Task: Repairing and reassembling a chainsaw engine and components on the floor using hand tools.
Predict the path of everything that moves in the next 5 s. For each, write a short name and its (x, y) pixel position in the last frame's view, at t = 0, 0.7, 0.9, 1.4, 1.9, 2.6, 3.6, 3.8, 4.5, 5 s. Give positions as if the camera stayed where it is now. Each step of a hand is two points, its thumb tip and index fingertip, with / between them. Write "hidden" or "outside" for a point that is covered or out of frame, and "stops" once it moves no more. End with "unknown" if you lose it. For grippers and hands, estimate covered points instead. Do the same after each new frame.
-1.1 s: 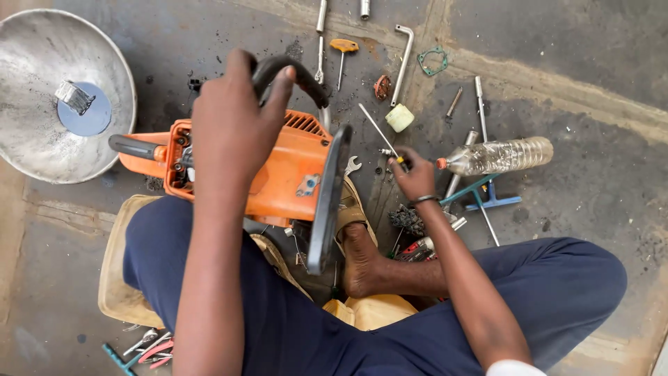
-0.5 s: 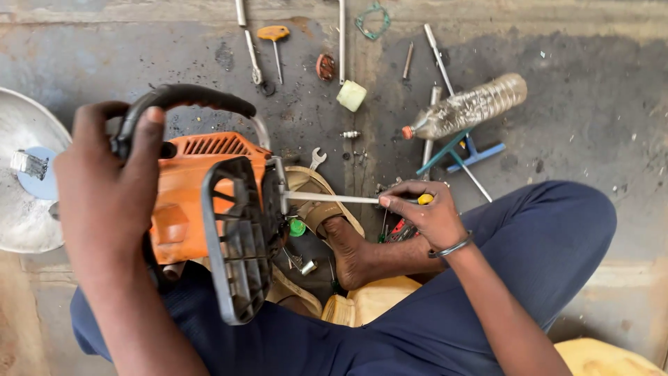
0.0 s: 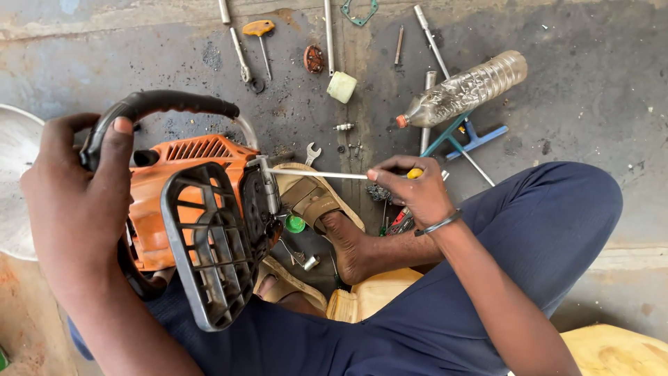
orange chainsaw body: (172, 209) (176, 209) (177, 210) (178, 210) (165, 210) (153, 214) (152, 231) (161, 232) (155, 231) (71, 273)
yellow and black T-handle wrench: (357, 176) (354, 174) (353, 179) (348, 157) (344, 152) (349, 146) (349, 147) (356, 152) (357, 130) (389, 150)
left hand: (121, 121)/(99, 125) (131, 121)/(101, 124) (132, 121)/(99, 123) (137, 122)/(101, 126) (125, 118)/(90, 120) (113, 125)/(75, 129) (107, 137)/(75, 155) (117, 138)/(81, 151) (119, 135)/(79, 146) (41, 187)/outside
right hand: (371, 176)/(370, 174) (369, 174)/(370, 174) (369, 179)/(368, 178) (379, 122)/(382, 130) (420, 113)/(417, 118) (357, 121)/(365, 112) (436, 147)/(412, 135) (416, 122)/(409, 114) (419, 119)/(425, 89) (337, 146)/(344, 139)

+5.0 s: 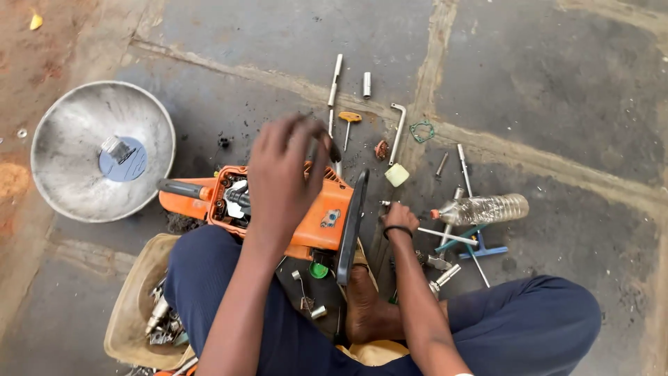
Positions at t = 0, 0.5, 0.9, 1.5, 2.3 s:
yellow and black T-handle wrench: (426, 231) (429, 231) (431, 234) (429, 255) (482, 278)
left hand: (322, 152)/(308, 133) (406, 314)/(407, 304) (397, 306)/(395, 296) (409, 277)/(403, 245) (406, 270)/(405, 259)
right hand: (385, 214)/(391, 211) (388, 216)/(393, 210) (394, 219)/(398, 212) (413, 256)/(413, 245) (545, 243)/(528, 248)

